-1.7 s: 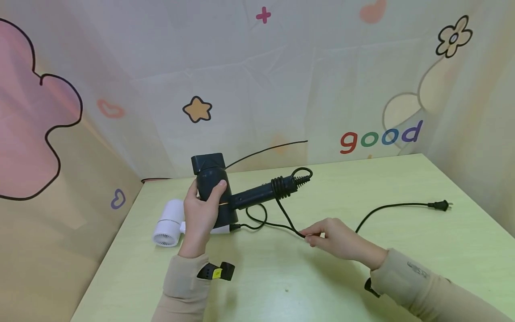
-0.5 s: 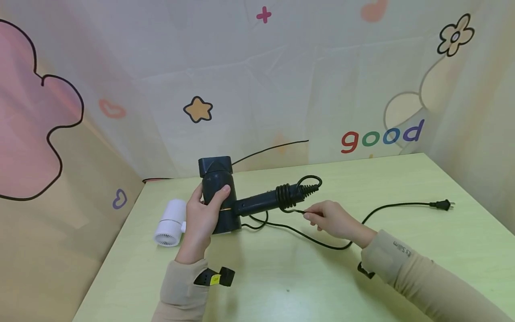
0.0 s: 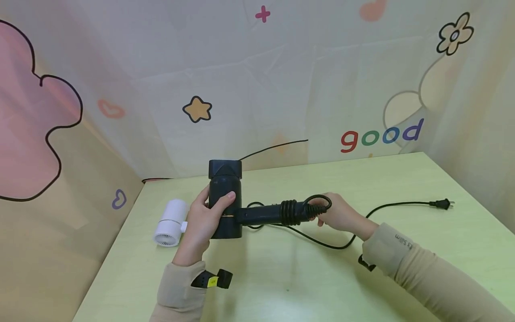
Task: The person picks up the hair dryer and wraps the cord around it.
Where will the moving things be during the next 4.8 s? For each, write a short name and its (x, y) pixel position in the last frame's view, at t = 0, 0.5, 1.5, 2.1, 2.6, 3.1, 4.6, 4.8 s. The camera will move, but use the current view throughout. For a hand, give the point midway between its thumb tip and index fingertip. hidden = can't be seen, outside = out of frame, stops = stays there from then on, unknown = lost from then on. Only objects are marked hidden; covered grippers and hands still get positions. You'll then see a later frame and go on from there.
black hair dryer with cord: (244, 216) (247, 226) (245, 230) (243, 225) (243, 218) (240, 210) (237, 204) (237, 204)
left hand: (231, 185) (240, 191) (241, 193) (237, 190) (231, 184) (227, 179) (221, 177) (222, 177)
right hand: (309, 208) (302, 199) (307, 186) (301, 191) (299, 201) (297, 211) (295, 242) (293, 244)

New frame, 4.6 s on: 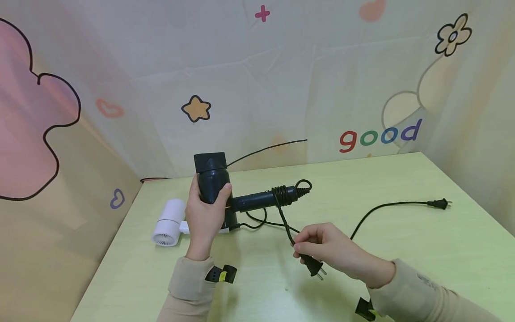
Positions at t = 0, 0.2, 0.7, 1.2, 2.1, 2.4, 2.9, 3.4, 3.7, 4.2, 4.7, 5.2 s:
black hair dryer with cord: (236, 204) (236, 204) (237, 205) (239, 206) (243, 213) (245, 217) (248, 231) (252, 239) (253, 239) (250, 227) (257, 223) (278, 210)
left hand: (220, 176) (221, 176) (221, 177) (227, 179) (230, 183) (234, 185) (245, 194) (253, 198) (254, 198) (244, 189) (251, 187) (260, 183)
right hand: (294, 241) (292, 243) (288, 242) (285, 237) (282, 227) (284, 223) (293, 230) (292, 230) (290, 226) (287, 227) (294, 230) (312, 217)

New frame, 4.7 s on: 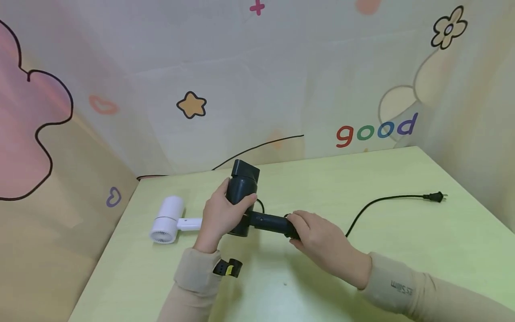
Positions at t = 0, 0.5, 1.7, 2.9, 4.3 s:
black hair dryer with cord: (254, 219) (275, 206) (365, 161) (387, 162) (386, 164)
left hand: (248, 184) (256, 179) (190, 199) (183, 206) (177, 213)
right hand: (291, 226) (309, 212) (379, 175) (395, 171) (404, 178)

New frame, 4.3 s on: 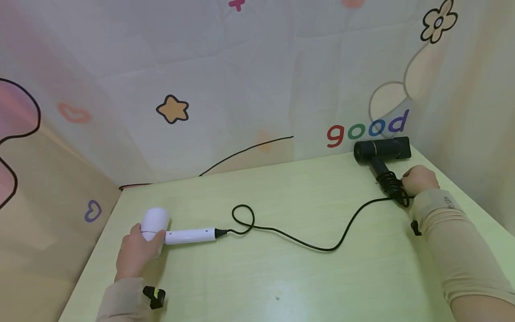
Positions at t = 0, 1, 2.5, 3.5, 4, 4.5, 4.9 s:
white hair dryer with cord: (171, 237) (167, 239) (171, 230) (193, 216) (197, 215) (201, 210) (206, 207)
left hand: (162, 225) (160, 228) (165, 218) (184, 204) (187, 202) (195, 200) (197, 198)
right hand: (397, 178) (362, 171) unknown

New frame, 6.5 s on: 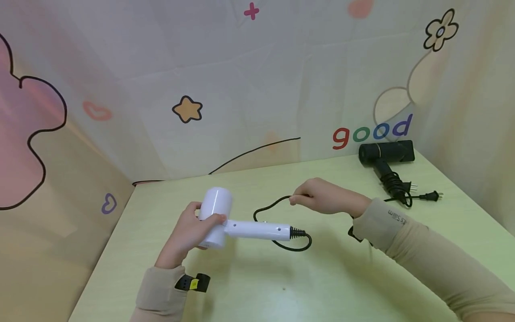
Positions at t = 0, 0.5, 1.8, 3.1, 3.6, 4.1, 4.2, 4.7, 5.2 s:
white hair dryer with cord: (231, 228) (227, 215) (218, 197) (224, 214) (228, 221) (231, 222) (231, 222) (232, 215) (233, 210)
left hand: (222, 208) (214, 200) (203, 190) (215, 198) (221, 201) (222, 200) (222, 201) (220, 197) (220, 193)
right hand: (296, 205) (298, 210) (285, 243) (296, 211) (299, 192) (299, 182) (299, 181) (298, 186) (299, 204)

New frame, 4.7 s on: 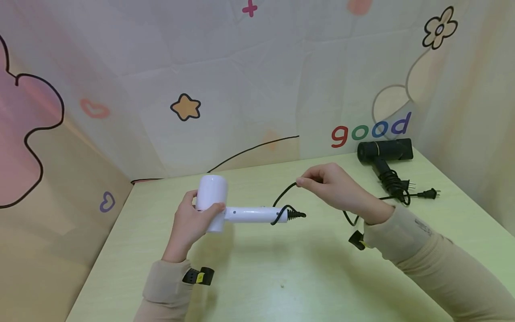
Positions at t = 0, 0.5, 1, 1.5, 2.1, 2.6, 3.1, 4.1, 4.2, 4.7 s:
white hair dryer with cord: (230, 214) (232, 209) (231, 205) (232, 203) (233, 200) (234, 203) (235, 209) (243, 219) stops
left hand: (219, 196) (219, 192) (217, 190) (217, 190) (219, 187) (220, 190) (223, 193) (236, 196) stops
right hand: (297, 184) (298, 203) (291, 223) (284, 223) (289, 216) (292, 205) (299, 200) (294, 193) (294, 194) (293, 199)

